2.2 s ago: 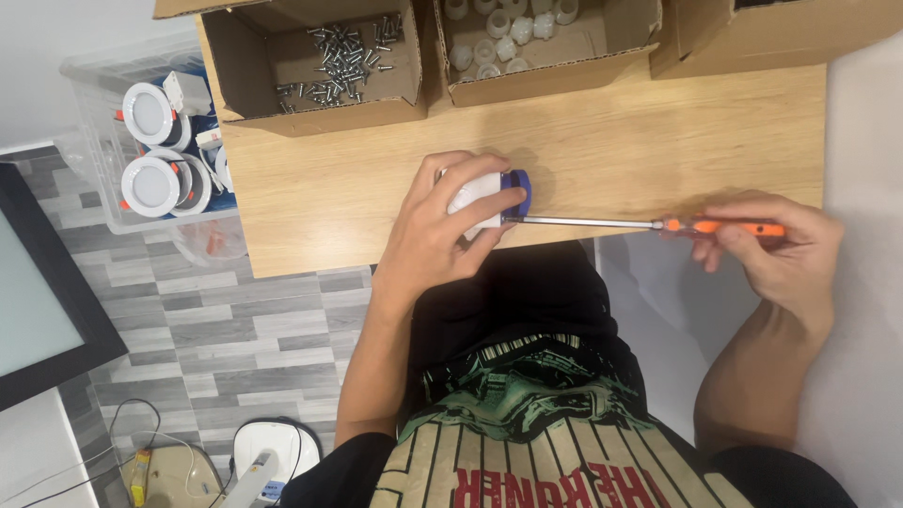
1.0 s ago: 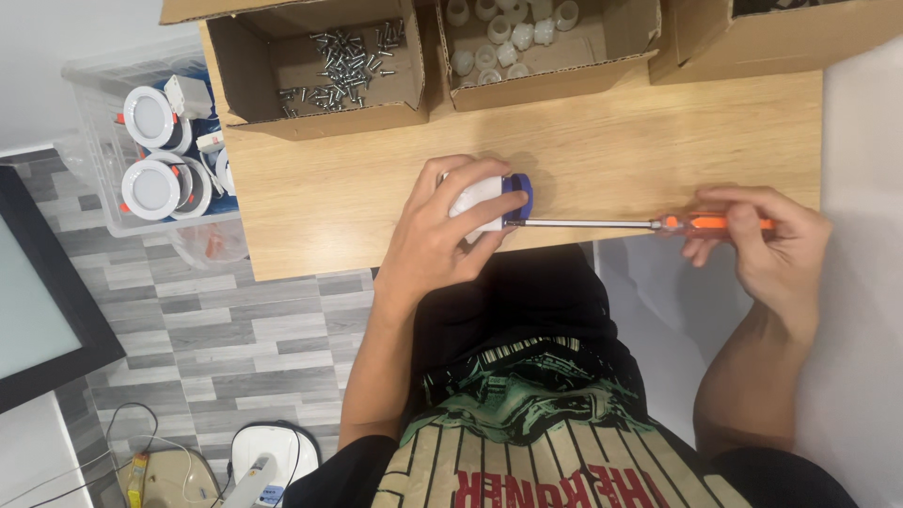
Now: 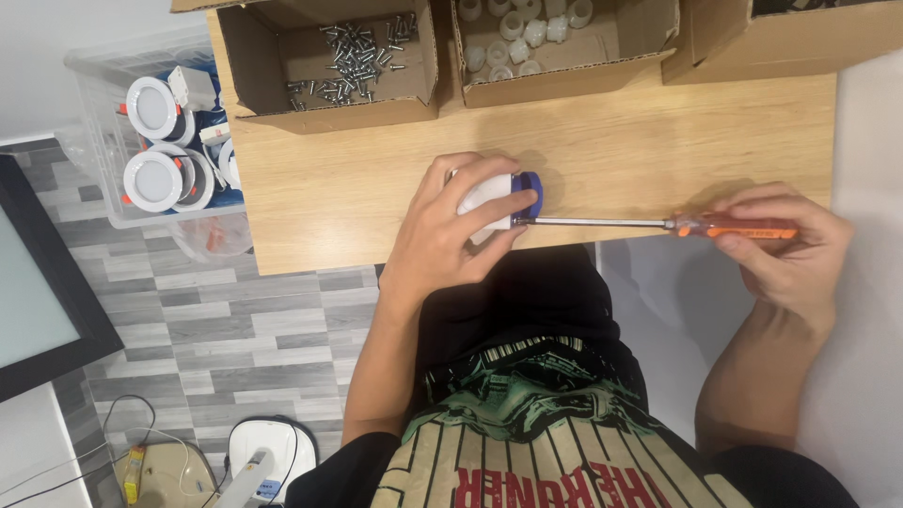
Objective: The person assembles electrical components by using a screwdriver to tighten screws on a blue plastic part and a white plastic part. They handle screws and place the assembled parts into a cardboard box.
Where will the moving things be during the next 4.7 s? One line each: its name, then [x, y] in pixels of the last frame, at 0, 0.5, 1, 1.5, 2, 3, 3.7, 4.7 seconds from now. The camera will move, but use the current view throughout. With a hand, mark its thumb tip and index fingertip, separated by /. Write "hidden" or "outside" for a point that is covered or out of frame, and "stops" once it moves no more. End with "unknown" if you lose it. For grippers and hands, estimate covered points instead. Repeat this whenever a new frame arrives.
orange-handled screwdriver: [663, 223] [665, 224] [662, 226] [660, 222] [663, 216] [655, 225] [663, 225] [697, 223]
left hand: [526, 219]/[529, 198] [513, 218]/[532, 198] [510, 219]/[531, 198] [513, 216]/[529, 197] [510, 216]/[530, 197] [512, 216]/[530, 197] [509, 216]/[526, 200] [516, 213]/[508, 213]
right hand: [716, 237]/[736, 211] [729, 225]/[730, 209] [742, 206]/[724, 206] [753, 207]/[719, 195] [723, 220]/[739, 201] [740, 201]/[717, 204] [749, 211]/[733, 201] [791, 244]/[797, 227]

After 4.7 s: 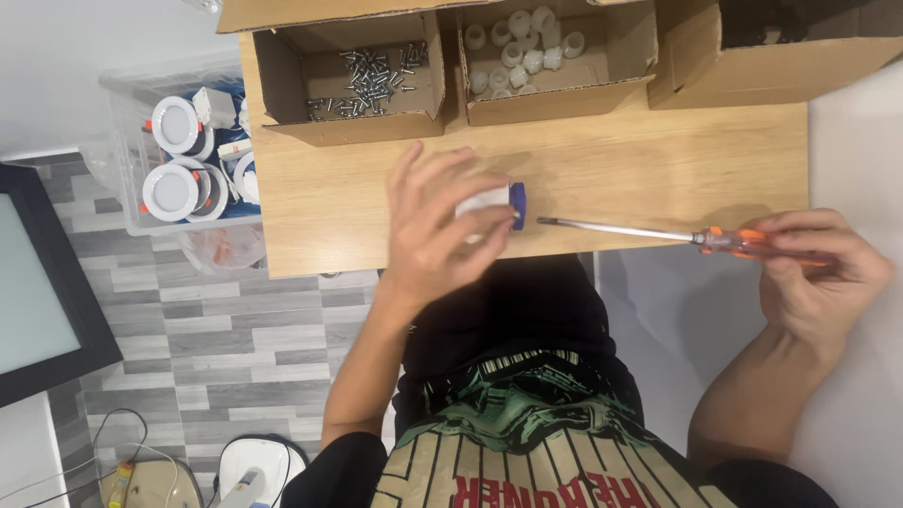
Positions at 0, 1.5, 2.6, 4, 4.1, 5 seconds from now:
orange-handled screwdriver: [687, 237] [666, 210] [656, 228] [643, 237] [645, 237] [651, 230]
blue and black socket: [518, 206] [517, 194] [524, 193] stops
left hand: [517, 218]/[509, 217] [534, 231]/[516, 192] [531, 221]/[524, 196] [527, 218]/[530, 199] [527, 217]/[531, 200] [517, 215]/[528, 198]
right hand: [774, 256]/[780, 241] [748, 217]/[757, 207] [738, 222]/[716, 226] [702, 238]/[690, 224] [691, 250]/[693, 229] [698, 246]/[713, 230]

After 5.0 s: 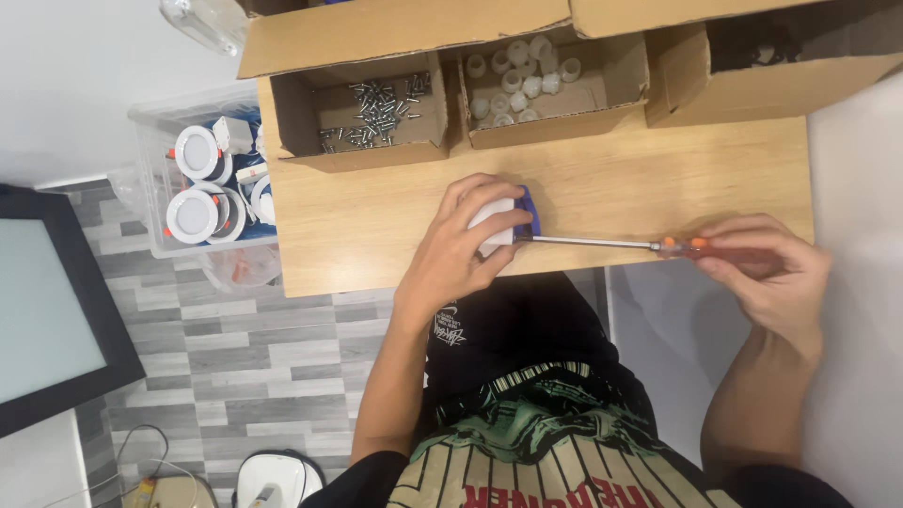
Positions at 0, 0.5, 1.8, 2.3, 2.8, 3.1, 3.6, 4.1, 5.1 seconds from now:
right hand: [699, 261]/[713, 245] [701, 252]/[699, 239] [716, 239]/[710, 230] [728, 237]/[700, 229] [707, 256]/[711, 222] [716, 233]/[710, 225] [707, 257]/[709, 230] [713, 253]/[719, 242] [724, 266]/[738, 266]

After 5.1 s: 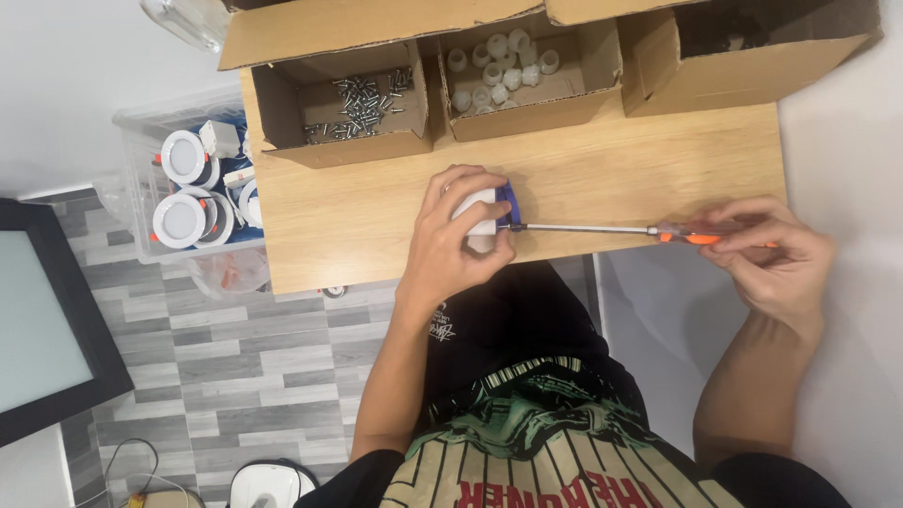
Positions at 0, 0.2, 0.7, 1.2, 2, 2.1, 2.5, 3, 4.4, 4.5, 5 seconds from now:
orange-handled screwdriver: [648, 230] [653, 232] [674, 209] [646, 185] [624, 163] stops
white plastic housing: [477, 213] [479, 212] [476, 209] [475, 207] [482, 203] [479, 201] [445, 202] [447, 189] [438, 192] stops
blue and black socket: [506, 205] [508, 204] [507, 209] [509, 206] [510, 203] [507, 202] [509, 207] [542, 200] [737, 16] outside outside
left hand: [507, 224]/[504, 216] [509, 225]/[506, 215] [487, 208]/[484, 205] [407, 132]/[374, 135] [493, 194]/[495, 181] [486, 190]/[488, 179] [470, 179]/[474, 161] [484, 174]/[507, 157] [742, 86]/outside [726, 37]/outside outside
right hand: [705, 249]/[718, 248] [713, 252]/[725, 253] [732, 230]/[750, 232] [691, 200]/[707, 185] [508, 249]/[513, 150] [500, 235]/[498, 166] [509, 240]/[509, 171] [524, 237]/[545, 161] [650, 144]/[753, 70] [594, 170]/[619, 130] [609, 168]/[578, 146]

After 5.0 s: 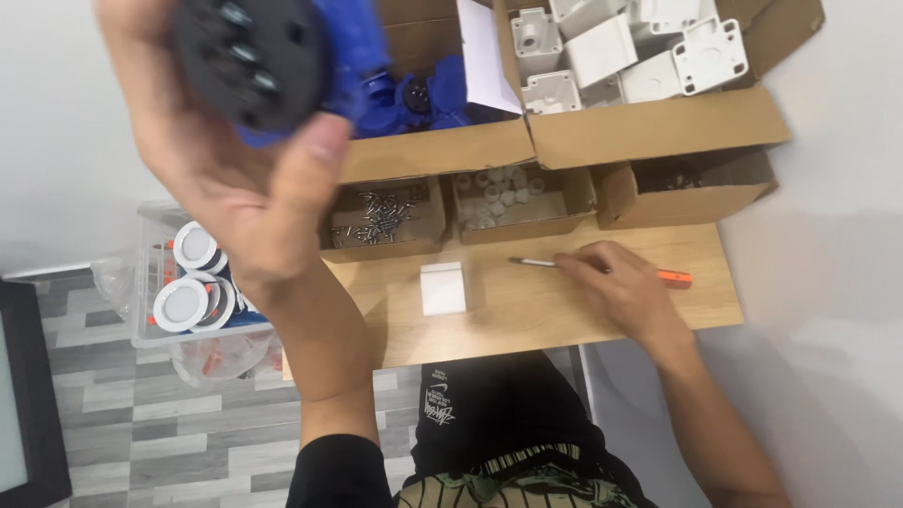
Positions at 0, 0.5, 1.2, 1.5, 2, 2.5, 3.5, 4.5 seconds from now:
orange-handled screwdriver: [600, 270] [709, 155] [593, 117] [595, 119] [556, 119] [541, 133] [563, 175] [516, 185]
blue and black socket: [275, 59] [309, 78] [405, 77] [410, 82] [398, 73] [387, 84] [391, 127] [364, 124]
left hand: [367, 128]/[253, 1] [359, 146]/[316, 9] [384, 103]/[447, 47] [375, 92]/[441, 48] [342, 50]/[428, 47] [305, 50]/[419, 50] [311, 116]/[421, 53] [276, 116]/[404, 80]
right hand: [587, 273]/[561, 256] [704, 141]/[698, 119] [579, 89]/[538, 105] [581, 87]/[535, 107] [536, 109]/[502, 106] [523, 134]/[490, 111] [572, 146]/[504, 163] [495, 187]/[468, 163]

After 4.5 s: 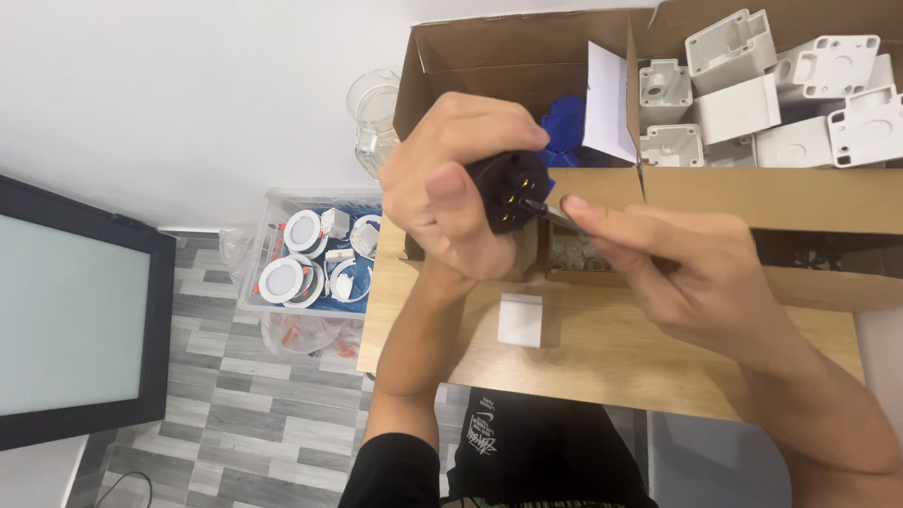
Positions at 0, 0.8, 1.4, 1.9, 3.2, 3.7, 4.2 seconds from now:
orange-handled screwdriver: [621, 243] [624, 225] [627, 229] [595, 249] [635, 231] [610, 242] [604, 245]
blue and black socket: [512, 189] [467, 158] [493, 166] [498, 165] [497, 151] [510, 149] [508, 155]
left hand: [440, 171]/[541, 142] [369, 84]/[461, 112] [402, 97]/[492, 126] [415, 88]/[511, 129] [415, 86]/[492, 99] [435, 81]/[511, 104] [446, 74]/[517, 112]
right hand: [597, 240]/[575, 214] [605, 217]/[581, 201] [624, 208]/[580, 206] [577, 252]/[554, 220] [613, 204]/[576, 195] [590, 239]/[560, 207] [585, 244]/[562, 213]

